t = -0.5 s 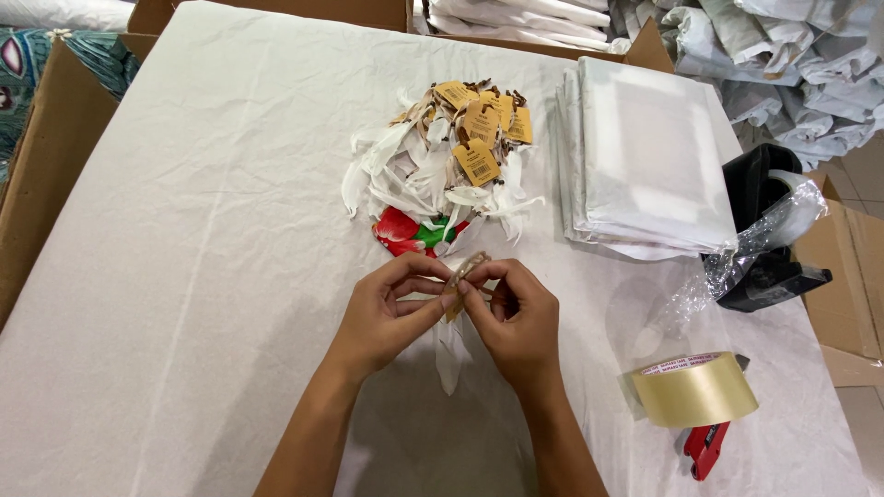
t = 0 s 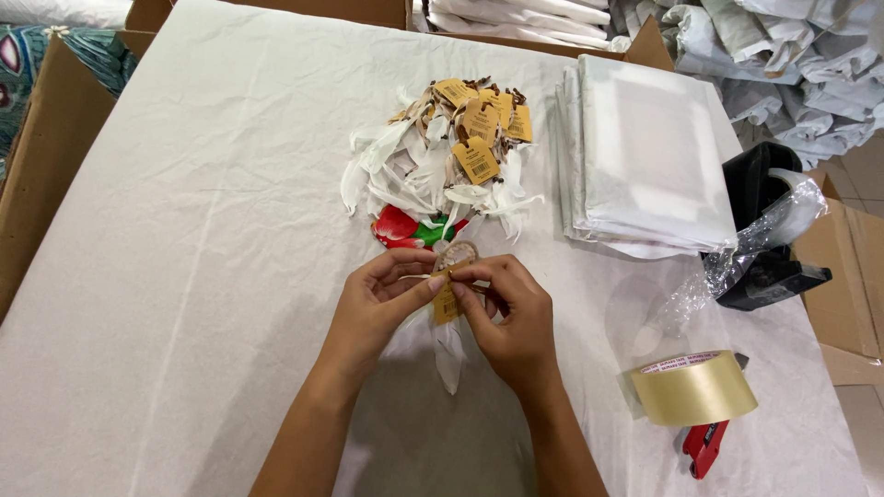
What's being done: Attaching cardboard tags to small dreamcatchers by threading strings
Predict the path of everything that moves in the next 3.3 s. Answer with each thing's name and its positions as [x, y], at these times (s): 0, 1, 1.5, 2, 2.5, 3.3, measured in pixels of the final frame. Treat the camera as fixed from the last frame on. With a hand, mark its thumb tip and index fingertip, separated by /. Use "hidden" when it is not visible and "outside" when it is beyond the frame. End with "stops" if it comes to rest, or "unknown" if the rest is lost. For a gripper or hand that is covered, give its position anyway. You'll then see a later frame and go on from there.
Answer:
left hand: [443, 282]/[436, 252] [449, 295]/[457, 273] [446, 286]/[454, 272] [449, 276]/[443, 263] [452, 284]/[449, 268] [444, 271]/[444, 255]
right hand: [456, 281]/[453, 275] [467, 289]/[468, 261] [465, 284]/[465, 254] [467, 273]/[473, 268] [460, 279]/[459, 275] [462, 286]/[452, 272]

